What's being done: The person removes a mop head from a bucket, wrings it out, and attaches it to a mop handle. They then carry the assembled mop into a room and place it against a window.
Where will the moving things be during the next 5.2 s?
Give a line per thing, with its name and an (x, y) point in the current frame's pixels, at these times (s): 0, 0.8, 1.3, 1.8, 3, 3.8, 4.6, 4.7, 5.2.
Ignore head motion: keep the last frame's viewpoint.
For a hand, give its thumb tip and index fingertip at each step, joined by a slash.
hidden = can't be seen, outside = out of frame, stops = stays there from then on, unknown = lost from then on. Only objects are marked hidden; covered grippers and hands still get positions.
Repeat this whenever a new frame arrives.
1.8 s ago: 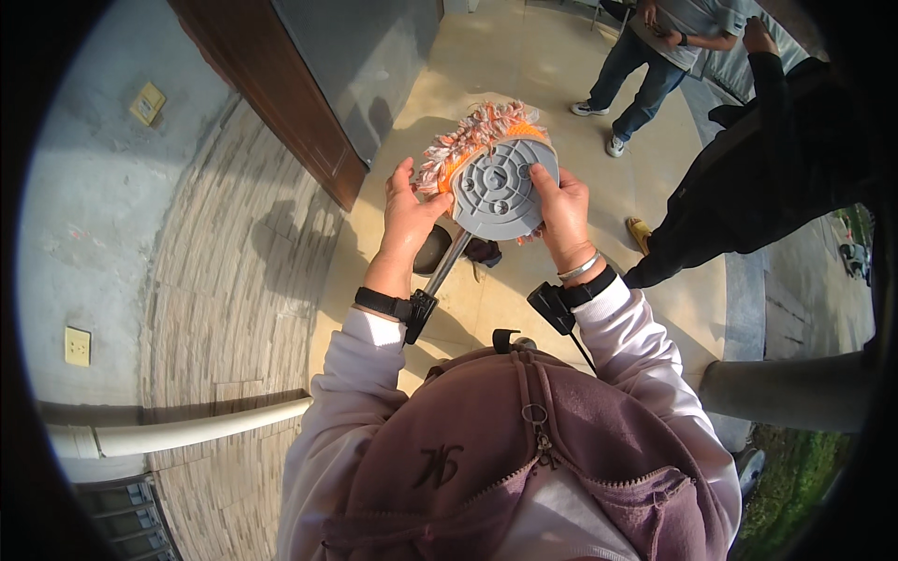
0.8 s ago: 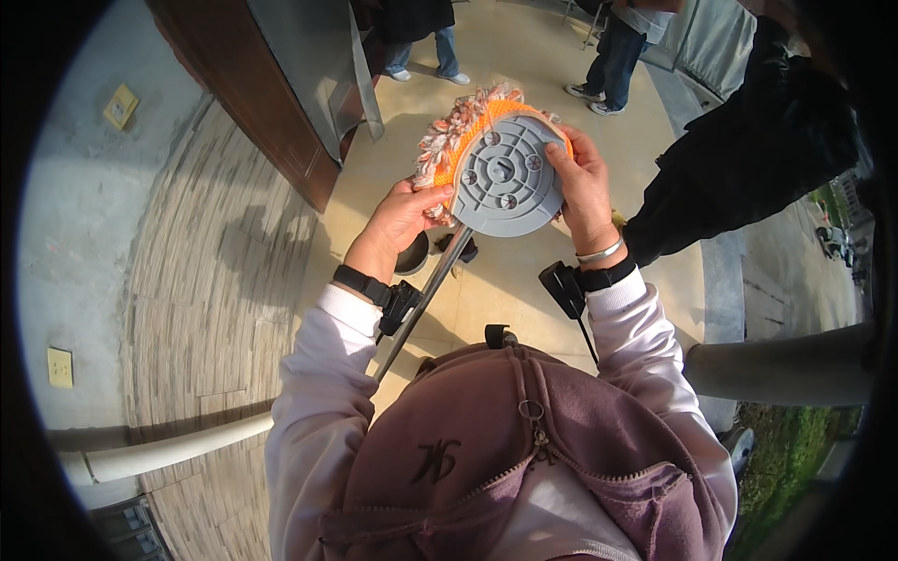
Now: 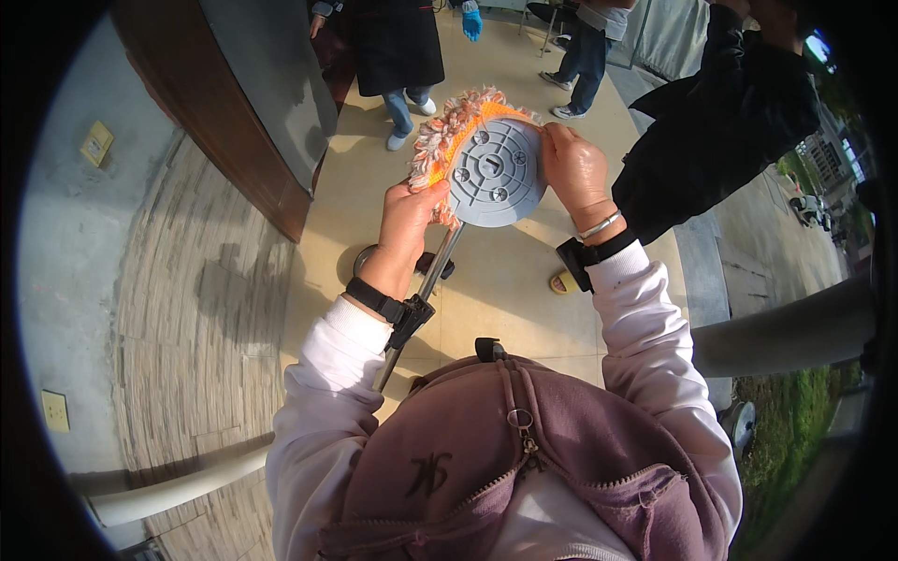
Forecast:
orange fringed mop pad: (457, 123) (467, 126) (466, 126) (466, 123) (484, 116) (475, 114) (479, 117) (481, 116) (486, 112)
left hand: (445, 184)/(449, 174) (449, 177)/(451, 170) (444, 178)/(447, 170) (445, 180)/(446, 168) (469, 145)/(474, 139) (459, 144)/(462, 132) (468, 142)/(467, 134) (468, 143)/(469, 135) (463, 137)/(461, 126)
right hand: (546, 137)/(547, 133) (550, 163)/(547, 153) (558, 139)/(557, 124) (539, 141)/(521, 140) (530, 140)/(534, 132) (528, 160)/(537, 150) (568, 169)/(569, 161) (569, 172)/(571, 165) (560, 177)/(557, 170)

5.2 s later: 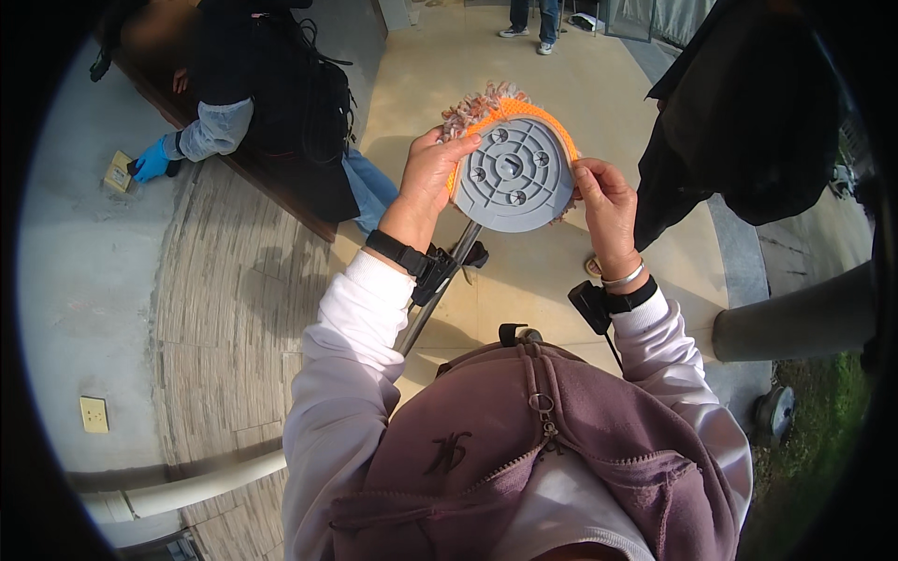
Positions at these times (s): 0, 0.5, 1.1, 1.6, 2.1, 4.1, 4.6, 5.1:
mop handle with gray disc: (512, 174) (513, 173) (517, 172) (520, 170) (518, 167) (575, 228) (567, 257) (571, 254)
orange fringed mop pad: (497, 109) (495, 107) (488, 111) (468, 137) (575, 187) (534, 183) (567, 189) (568, 197)
left hand: (476, 137)/(474, 125) (474, 134)/(476, 123) (433, 121)/(473, 129) (467, 197)/(467, 190) (463, 191)/(470, 192) (532, 229)/(522, 200) (530, 192)/(532, 177) (523, 202)/(529, 186)
right hand: (577, 171)/(575, 164) (567, 162)/(549, 155) (560, 149)/(544, 146) (563, 142)/(548, 140) (564, 132)/(549, 134) (574, 195)/(561, 176) (574, 248)/(566, 216) (634, 218)/(616, 186)

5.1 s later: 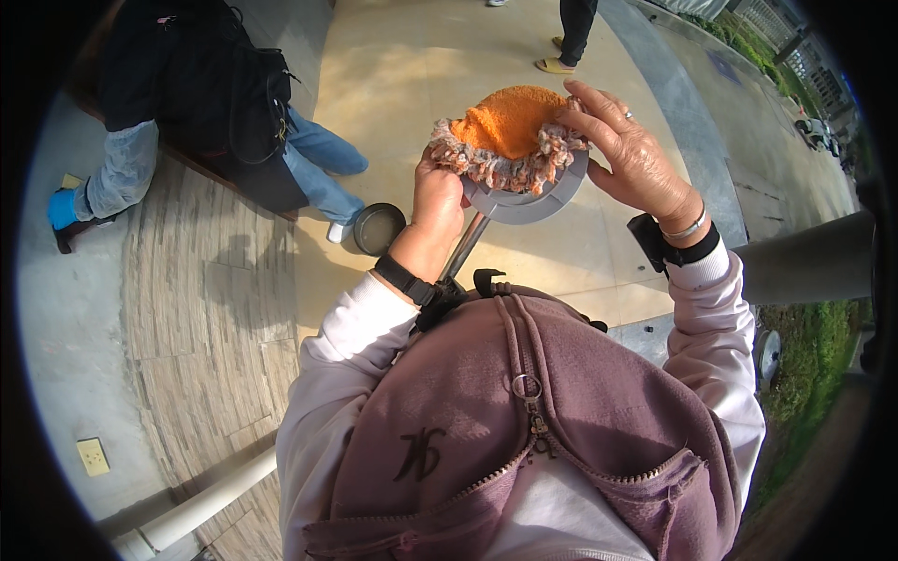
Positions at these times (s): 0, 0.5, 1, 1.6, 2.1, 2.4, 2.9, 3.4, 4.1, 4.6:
mop handle with gray disc: (522, 202) (513, 193) (508, 166) (508, 158) (504, 159) (484, 150) (480, 164) (478, 163) (463, 152) (462, 151)
orange fringed mop pad: (511, 136) (502, 148) (514, 137) (517, 124) (511, 116) (496, 97) (497, 96) (499, 104) (461, 109) (466, 104)
left hand: (460, 149)/(466, 130) (452, 190)/(456, 200) (457, 174)/(468, 155) (484, 141)/(487, 112) (470, 135)/(474, 123) (450, 122)/(461, 123) (455, 129)/(467, 116) (452, 129)/(450, 122) (422, 154)/(412, 138) (427, 152)/(416, 135)
right hand: (596, 153)/(565, 114) (560, 138)/(552, 119) (539, 150)/(534, 122) (540, 143)/(535, 113) (538, 142)/(520, 101) (529, 128)/(481, 71) (517, 127)/(472, 112) (514, 130)/(477, 98) (490, 112)/(480, 88) (487, 111)/(472, 87)

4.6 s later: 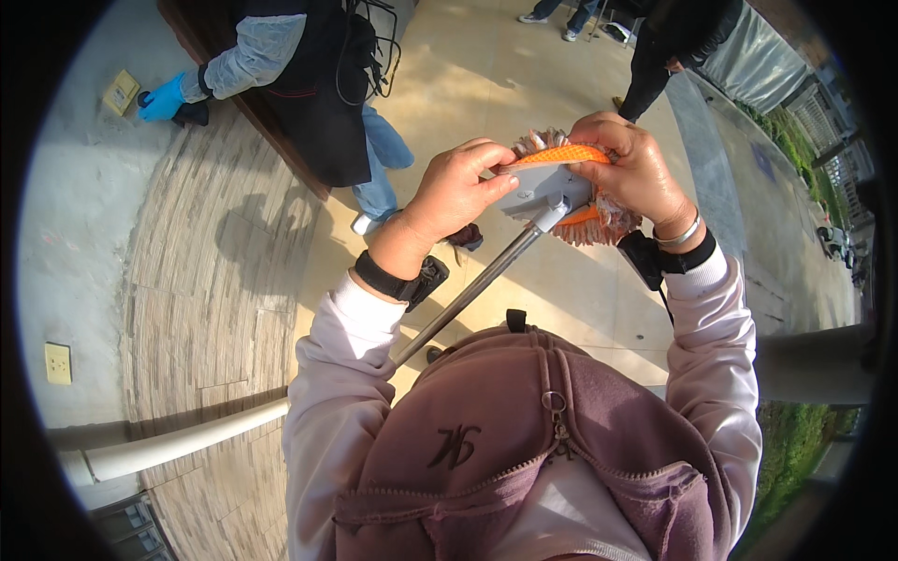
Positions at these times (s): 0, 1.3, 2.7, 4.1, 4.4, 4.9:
mop handle with gray disc: (546, 192) (478, 160) (488, 174) (523, 169) (535, 144) (495, 95)
orange fringed mop pad: (561, 153) (510, 119) (500, 146) (554, 142) (559, 120) (542, 70)
left hand: (512, 183)/(507, 164) (449, 168)/(434, 158) (419, 175)/(415, 159) (478, 149)/(506, 103) (497, 149)/(489, 127) (476, 108)/(482, 113)
right hand: (578, 166)/(574, 141) (483, 182)/(461, 179) (469, 177)/(452, 167) (500, 167)/(481, 160) (514, 154)/(497, 154) (535, 185)/(541, 175)

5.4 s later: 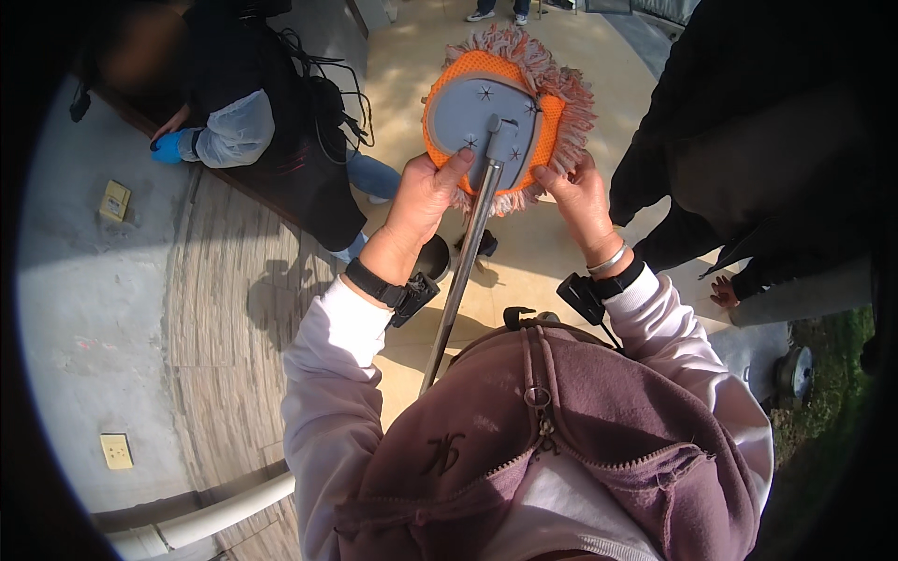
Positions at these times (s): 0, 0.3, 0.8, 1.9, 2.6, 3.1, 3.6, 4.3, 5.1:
mop handle with gray disc: (487, 126) (502, 140) (505, 154) (506, 177) (504, 179) (510, 197) (507, 207) (506, 202) (498, 187)
orange fringed mop pad: (519, 90) (538, 101) (544, 117) (538, 124) (507, 126) (554, 219) (547, 218) (556, 222) (497, 134)
left hand: (465, 149)/(476, 149) (481, 165)/(492, 167) (487, 180)/(494, 179) (465, 193)/(474, 183) (486, 209)/(478, 187) (467, 182)/(463, 162) (477, 175)/(478, 156) stops
right hand: (547, 165)/(555, 156) (525, 200)/(536, 204) (591, 199)/(583, 216) (595, 176)/(601, 153) (541, 131)/(530, 125) (550, 140)/(534, 135) (548, 136)/(542, 123) (536, 158)/(529, 141) (577, 144)/(566, 138)

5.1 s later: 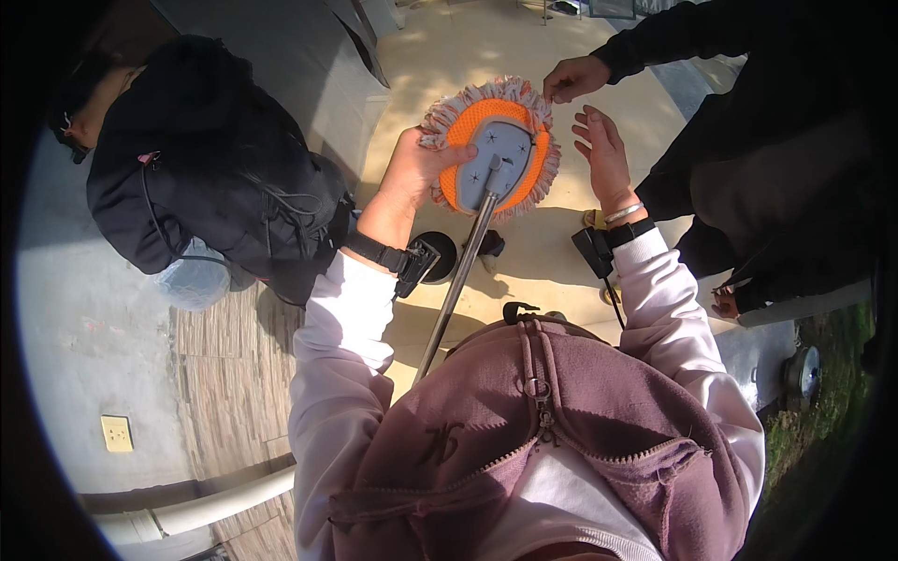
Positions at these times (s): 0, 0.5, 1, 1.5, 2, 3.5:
mop handle with gray disc: (494, 164) (521, 74) (516, 64) (503, 211) (505, 204) (445, 185)
orange fringed mop pad: (491, 112) (517, 34) (506, 26) (536, 57) (581, 52) (462, 177)
left hand: (474, 150)/(471, 129) (517, 74)/(505, 49) (493, 110)/(478, 97) (464, 322)/(444, 275) (477, 322)/(465, 328) (446, 329)/(440, 338)
right hand: (573, 124)/(563, 120) (449, 240)/(448, 249) (454, 229)/(450, 231) (506, 177)/(488, 180) (515, 122)/(500, 130) (499, 220)/(492, 214)

